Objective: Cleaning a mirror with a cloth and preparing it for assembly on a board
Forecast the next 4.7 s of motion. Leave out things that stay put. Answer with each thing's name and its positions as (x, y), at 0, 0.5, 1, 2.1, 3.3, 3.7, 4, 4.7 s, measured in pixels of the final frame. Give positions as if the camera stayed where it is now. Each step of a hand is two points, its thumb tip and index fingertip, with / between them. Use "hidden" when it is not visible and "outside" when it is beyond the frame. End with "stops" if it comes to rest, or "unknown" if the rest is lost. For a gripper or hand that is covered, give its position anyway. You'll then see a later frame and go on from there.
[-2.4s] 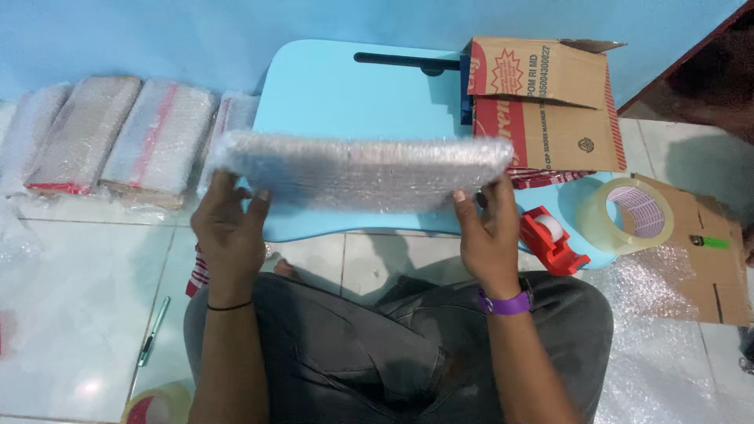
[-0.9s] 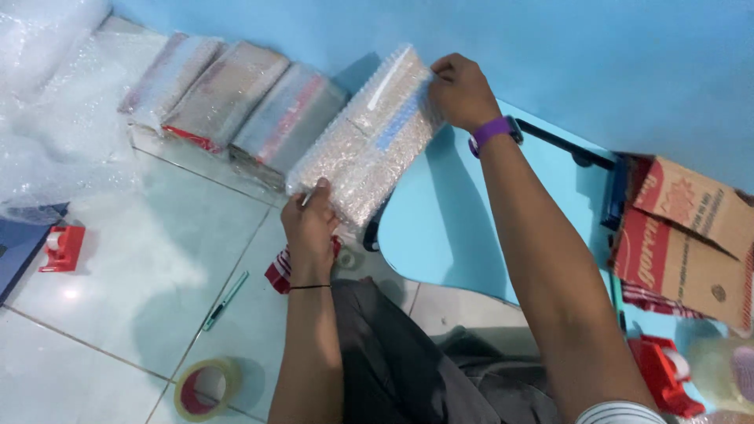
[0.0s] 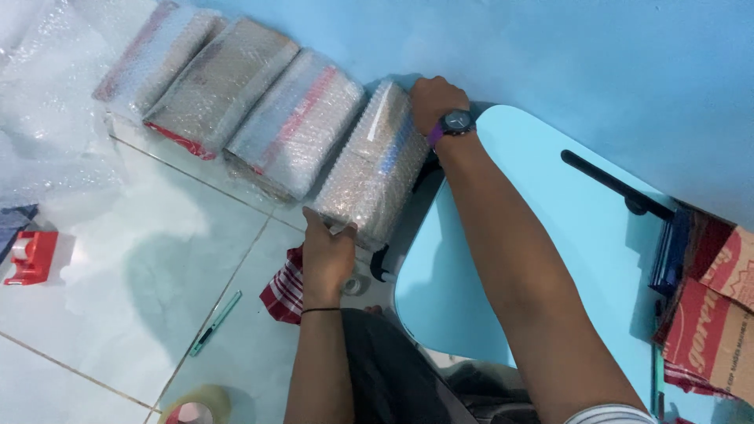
bubble-wrapped package with blue stripe: (373, 161) (378, 163) (362, 236) (362, 236) hidden hidden hidden hidden
left hand: (352, 221)/(300, 208) (358, 220)/(304, 204) (410, 297)/(408, 261) (564, 398)/(584, 350) outside outside outside outside
right hand: (422, 104)/(423, 103) (441, 68)/(436, 71) (582, 378)/(586, 344) (591, 415)/(630, 383) outside outside outside outside

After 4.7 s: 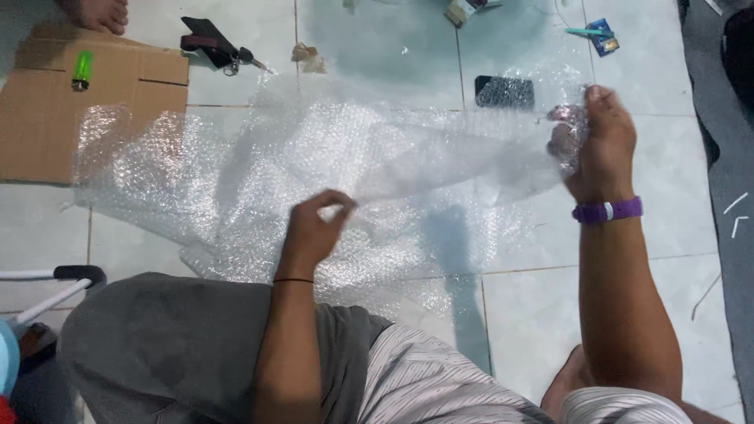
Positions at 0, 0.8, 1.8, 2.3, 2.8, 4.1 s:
clear bubble wrap sheet: (454, 147) (299, 123) (220, 65) hidden hidden hidden
clear bubble wrap sheet: hidden hidden (348, 186) (364, 197) (363, 194) (352, 206)
left hand: (352, 209)/(354, 208) outside (350, 206)/(267, 181) (356, 210)/(335, 207) (378, 213)/(362, 200) (389, 238)/(382, 218)
right hand: (593, 86)/(587, 96) (516, 54)/(501, 47) (440, 164)/(438, 158) (429, 157)/(391, 176) (396, 221)/(386, 203) (444, 169)/(451, 182)

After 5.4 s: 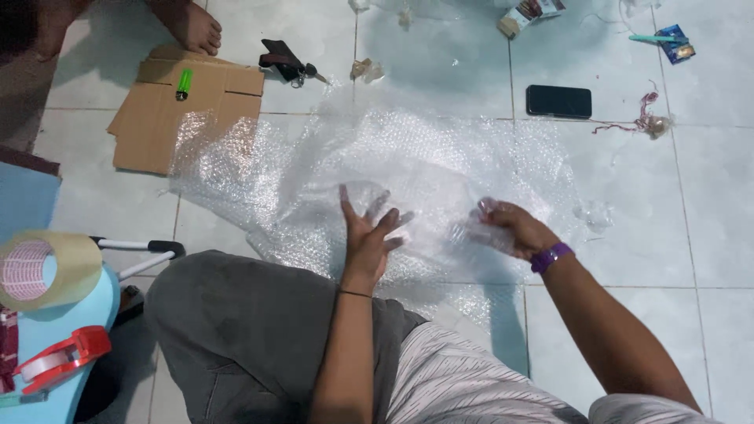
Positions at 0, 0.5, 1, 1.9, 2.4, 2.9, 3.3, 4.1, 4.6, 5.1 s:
clear bubble wrap sheet: (406, 212) (263, 301) outside outside outside outside outside outside outside outside
left hand: (395, 210)/(344, 187) (181, 294)/(153, 259) outside outside outside outside outside outside outside outside
right hand: (477, 215)/(473, 208) (338, 207)/(287, 237) outside outside outside outside outside outside outside outside

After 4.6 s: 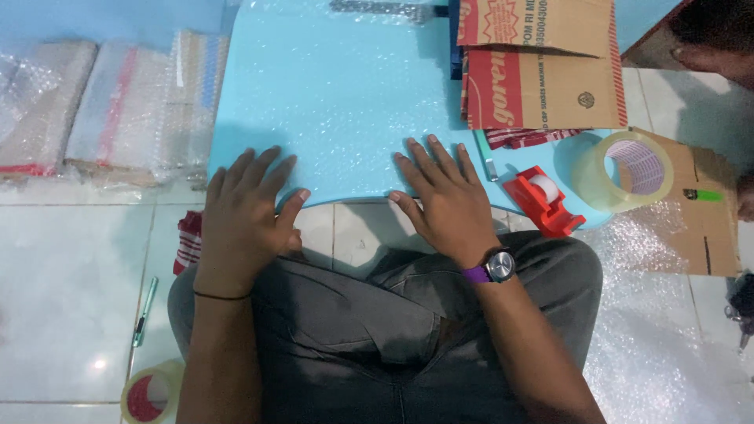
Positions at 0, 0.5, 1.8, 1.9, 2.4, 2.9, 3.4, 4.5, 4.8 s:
flattened cardboard box with red print: (542, 57) (542, 57) (542, 57) (542, 57) (531, 54) outside outside outside outside
rectangular mirror with blue back: hidden hidden hidden hidden hidden (555, 31) (555, 31) (514, 47) (516, 50)
left hand: (308, 193)/(292, 159) (321, 186)/(291, 142) (303, 181)/(261, 122) (348, 176)/(322, 115) (456, 126)/(492, 75) outside outside outside outside
right hand: (388, 193)/(396, 155) (390, 194)/(400, 152) (426, 209)/(422, 169) (475, 200)/(465, 171) (553, 144)/(548, 90) outside outside (578, 13)/(593, 45) (566, 21)/(593, 40)

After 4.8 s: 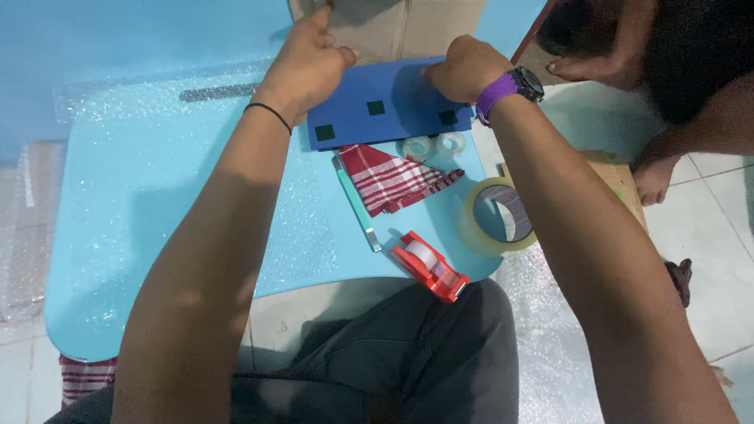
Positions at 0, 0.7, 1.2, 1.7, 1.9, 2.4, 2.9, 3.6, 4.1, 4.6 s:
flattened cardboard box with red print: (389, 26) (395, 19) (390, 26) (395, 37) (396, 60) stops
rectangular mirror with blue back: (386, 102) (405, 108) (411, 109) (400, 113) (358, 138) (216, 217) (159, 214) (196, 223) (204, 229) (206, 240)
left hand: (354, 51)/(346, 9) (369, 82)/(357, 65) (362, 84)/(354, 76) (331, 82)/(315, 44) (261, 106)/(270, 64) (77, 294)/(46, 248) (68, 265)/(61, 268) (105, 244)/(77, 227) (104, 251)/(91, 232) (112, 276)/(95, 264)
right hand: (422, 72)/(453, 84) (446, 84)/(444, 94) (478, 87)/(491, 102) (478, 83)/(491, 80) (443, 95)/(454, 102) (311, 154)/(306, 147) (265, 175)/(231, 176) (279, 199)/(293, 218) (276, 225)/(291, 194) (273, 239)/(288, 223)

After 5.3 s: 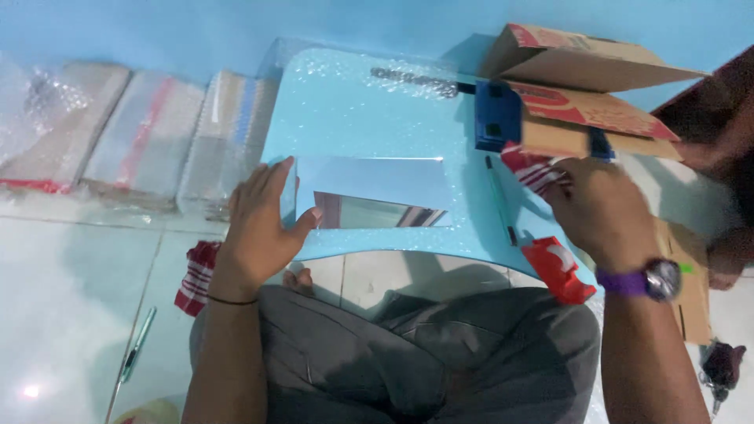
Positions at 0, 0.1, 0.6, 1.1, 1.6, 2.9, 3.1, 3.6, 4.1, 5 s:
red and white plaid cloth: (536, 171) (511, 159) (312, 190) (322, 170) (308, 180) (307, 175) (304, 186) (308, 203) (308, 209) (314, 187)
left hand: (316, 210)/(290, 159) (317, 216)/(289, 161) (302, 229)/(273, 163) (298, 228)/(268, 163) (305, 232)/(267, 167) (301, 227)/(260, 153) (295, 225)/(258, 155) (296, 223)/(251, 158) (299, 231)/(256, 162) (304, 225)/(256, 164)
right hand: (547, 188)/(559, 188) (517, 185)/(528, 154) (322, 202)/(299, 187) (327, 206)/(308, 170) (306, 213)/(300, 184) (299, 201)/(298, 169) (292, 218)/(291, 189) (296, 236)/(295, 206) (301, 240)/(298, 213) (298, 214)/(298, 185)

